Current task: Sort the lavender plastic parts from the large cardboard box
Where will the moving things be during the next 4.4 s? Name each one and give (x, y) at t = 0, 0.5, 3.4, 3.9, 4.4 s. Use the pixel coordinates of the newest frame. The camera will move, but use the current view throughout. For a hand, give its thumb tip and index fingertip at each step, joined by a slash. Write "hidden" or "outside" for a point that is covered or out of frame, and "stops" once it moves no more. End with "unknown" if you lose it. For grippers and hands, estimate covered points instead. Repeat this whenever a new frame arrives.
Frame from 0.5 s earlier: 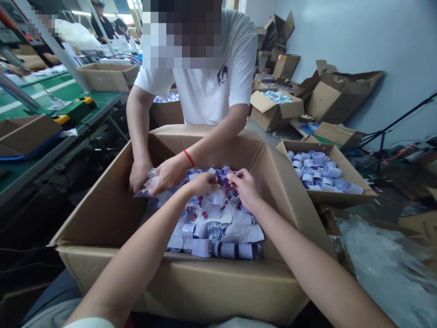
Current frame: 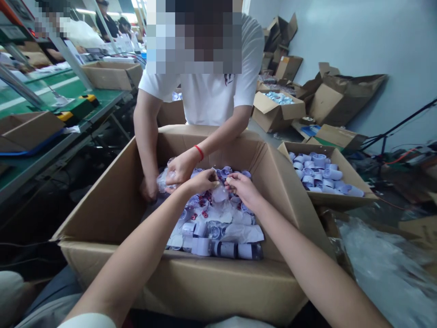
right hand: (225, 180)/(228, 179) (222, 182)/(227, 182) (231, 169)/(230, 166) (229, 174)/(228, 172) (229, 177)/(229, 171)

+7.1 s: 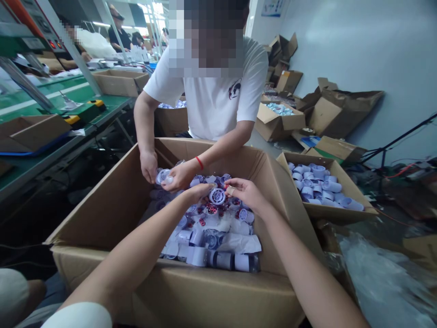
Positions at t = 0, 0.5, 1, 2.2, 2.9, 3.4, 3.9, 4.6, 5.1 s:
lavender plastic cylindrical part: hidden hidden hidden (218, 195) (218, 201) (220, 197) (219, 196) (221, 186) (223, 187)
small red plastic insert: (227, 190) (228, 188) (226, 188) (225, 188) (223, 190) (231, 183) (228, 185) (235, 178) (228, 182)
right hand: (224, 191)/(223, 185) (224, 191)/(224, 186) (223, 192)/(223, 187) (223, 193)/(223, 187) (222, 192)/(222, 188) (231, 182)/(230, 180) (229, 182)/(229, 180) (238, 175)/(238, 174) (228, 182)/(229, 180)

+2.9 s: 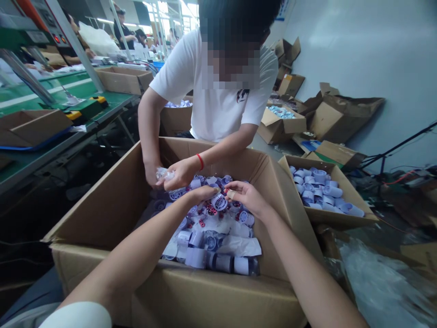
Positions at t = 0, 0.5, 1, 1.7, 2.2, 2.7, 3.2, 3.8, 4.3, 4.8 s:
lavender plastic cylindrical part: (219, 202) (221, 198) (221, 197) (223, 188) (225, 188) (225, 188) (225, 188) (227, 192) (226, 192) (226, 188)
small red plastic insert: (226, 191) (234, 185) (232, 187) (239, 180) (231, 184) (231, 185) hidden hidden hidden hidden
left hand: (221, 190)/(216, 197) (215, 168)/(215, 167) (223, 186)/(216, 194) (220, 198)/(224, 185) (224, 198)/(229, 181) (222, 198)/(228, 183) (221, 198)/(228, 182) (226, 199)/(231, 187) (226, 197)/(231, 187) (225, 197)/(230, 180)
right hand: (225, 194)/(224, 189) (235, 184)/(233, 182) (233, 184)/(232, 182) (242, 178)/(241, 176) (231, 184)/(232, 182) (230, 185)/(231, 182) (230, 187)/(229, 183) (229, 192)/(220, 190) (230, 192)/(221, 191) (232, 188)/(231, 184)

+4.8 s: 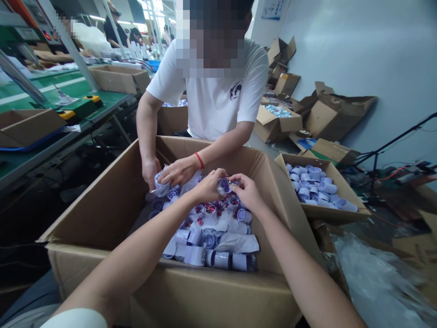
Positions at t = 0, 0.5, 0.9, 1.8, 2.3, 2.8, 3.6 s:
lavender plastic cylindrical part: (223, 186) (222, 187) (223, 185) (231, 187) (231, 181) (227, 190) (227, 187)
left hand: (222, 195)/(227, 179) (222, 194)/(228, 183) (223, 193)/(228, 181) (223, 196)/(233, 186) (228, 193)/(232, 172) (225, 198)/(235, 182) (222, 193)/(232, 177)
right hand: (230, 186)/(228, 182) (226, 189)/(219, 188) (226, 187)/(218, 185) (227, 188)/(231, 180) (231, 181)/(229, 174) (226, 190)/(224, 182) (227, 187)/(228, 179)

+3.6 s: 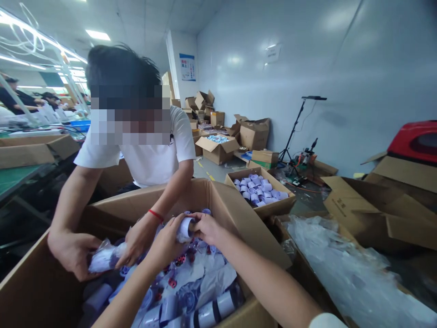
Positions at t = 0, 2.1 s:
left hand: (183, 239)/(188, 217) (211, 154)/(206, 155)
right hand: (184, 230)/(184, 221) (344, 250)/(337, 245)

